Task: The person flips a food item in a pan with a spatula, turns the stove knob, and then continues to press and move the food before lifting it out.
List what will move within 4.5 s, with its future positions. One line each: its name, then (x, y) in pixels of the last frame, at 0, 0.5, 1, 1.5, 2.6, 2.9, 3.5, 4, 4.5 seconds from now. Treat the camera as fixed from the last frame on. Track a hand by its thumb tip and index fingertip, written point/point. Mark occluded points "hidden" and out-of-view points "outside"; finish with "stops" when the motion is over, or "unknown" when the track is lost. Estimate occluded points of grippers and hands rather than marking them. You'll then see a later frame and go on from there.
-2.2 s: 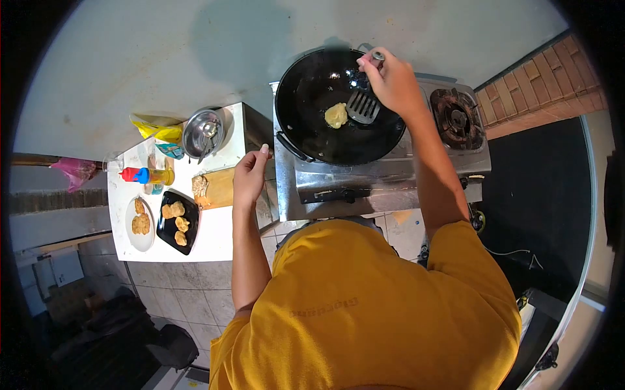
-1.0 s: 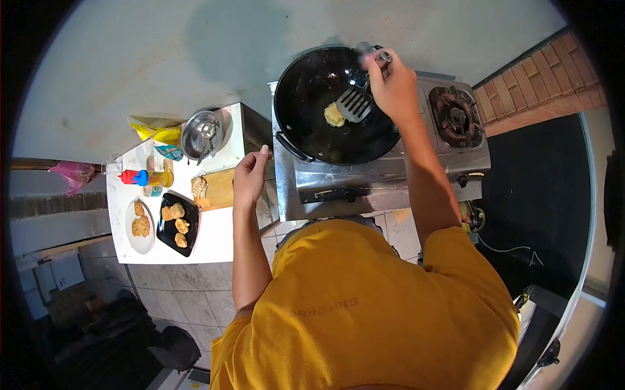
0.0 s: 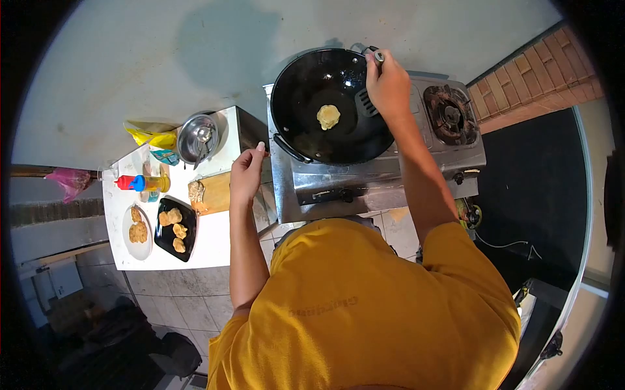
slotted metal spatula: (366, 97) (361, 86) (361, 92) (358, 87) (367, 94) (365, 94) (368, 80) (365, 85) (362, 83)
left hand: (262, 145)/(268, 158) (264, 145)/(269, 157) (266, 146)/(271, 158) (273, 146)/(277, 159) (284, 148)/(286, 158) stops

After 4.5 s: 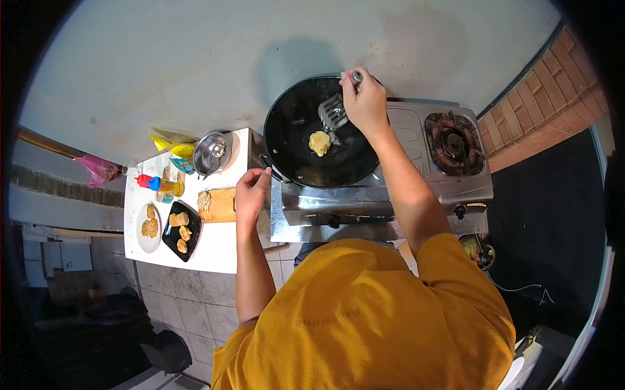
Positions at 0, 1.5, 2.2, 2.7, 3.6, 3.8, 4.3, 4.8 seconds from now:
slotted metal spatula: (336, 107) (338, 126) (346, 134) (337, 128) (339, 123) (346, 116) (354, 116) (352, 125)
right hand: (344, 78)/(346, 78) (347, 78)/(352, 81) (345, 83)/(351, 84) (334, 83)/(341, 84) (338, 81)/(345, 80) (348, 79)/(354, 78) (369, 98)/(370, 98) (374, 110)/(376, 112)

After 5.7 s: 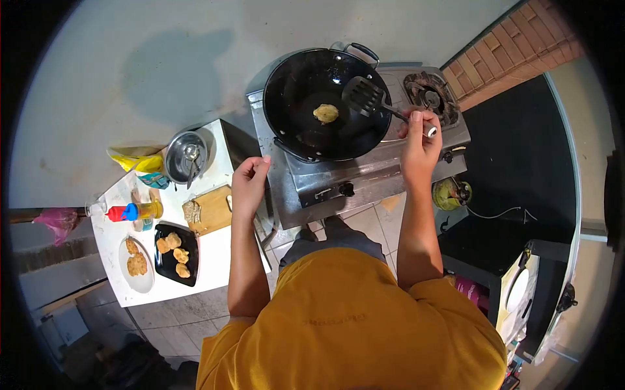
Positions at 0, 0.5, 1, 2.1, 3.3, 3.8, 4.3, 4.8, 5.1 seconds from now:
slotted metal spatula: (379, 103) (383, 95) (392, 90) (377, 87) (382, 96) (378, 95) (373, 89) (356, 86) (356, 85)
left hand: (266, 158)/(268, 168) (286, 157)/(288, 167) (296, 164)/(299, 174) (280, 147)/(282, 159) stops
right hand: (414, 112)/(411, 115) (416, 103)/(415, 105) (424, 91)/(419, 92) (410, 76)/(404, 76) (409, 84)/(405, 85) (400, 81)/(397, 81) (385, 76)/(385, 77) (365, 57)/(367, 58) (365, 53)/(367, 55)

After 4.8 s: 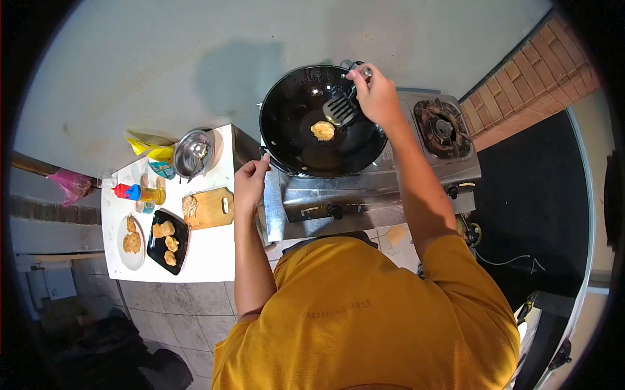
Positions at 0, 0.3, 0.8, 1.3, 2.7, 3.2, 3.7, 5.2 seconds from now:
slotted metal spatula: (347, 102) (346, 101) (348, 129) (344, 115) (350, 105) (349, 103) (350, 105) (333, 100)
right hand: (356, 73)/(360, 74) (355, 67)/(359, 70) (361, 82)/(368, 86) (354, 72)/(363, 75) (350, 71)/(357, 71) (351, 74)/(357, 72) (356, 73)/(361, 74) (340, 79)/(346, 79)

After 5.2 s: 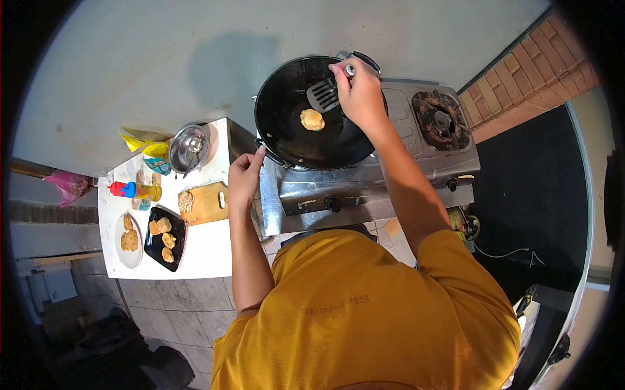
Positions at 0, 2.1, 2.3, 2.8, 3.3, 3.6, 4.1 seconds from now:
slotted metal spatula: (329, 91) (342, 104) (345, 108) (343, 100) (350, 108) (341, 108) (328, 96)
golden fritter: (312, 120) (305, 122) (308, 124) (318, 124) (317, 122) (301, 120) (298, 121)
right hand: (337, 70)/(343, 69) (367, 75)/(367, 78) (368, 75)/(369, 78) (362, 77)/(363, 79) (363, 77)/(368, 78) (372, 70)/(374, 76) (358, 59)/(361, 65)

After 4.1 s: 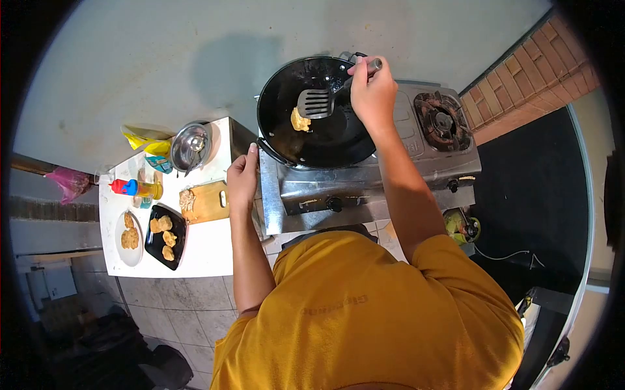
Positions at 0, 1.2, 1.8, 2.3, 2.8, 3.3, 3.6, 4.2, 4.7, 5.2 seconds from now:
slotted metal spatula: (330, 96) (342, 112) (339, 100) (343, 90) (347, 97) (355, 100) (350, 103) (326, 105) (333, 125) (346, 134)
golden fritter: (300, 120) (310, 118) (302, 109) (315, 117) (320, 118) (311, 122) (311, 122) (300, 122) (309, 130) (315, 133)
left hand: (253, 146)/(258, 170) (248, 145)/(256, 170) (246, 144)/(256, 168) (241, 146)/(254, 170) (244, 144)/(256, 169) (239, 146)/(253, 170) (241, 144)/(254, 169) (238, 146)/(252, 169) (238, 143)/(252, 166) (240, 141)/(254, 164)
right hand: (361, 59)/(363, 65) (360, 69)/(363, 70) (362, 56)/(365, 63) (362, 52)/(364, 56) (363, 60)/(366, 62) (365, 65)/(370, 66) (356, 66)/(362, 67) (346, 77)/(346, 79) (360, 154)/(356, 141) (381, 168)/(383, 152)

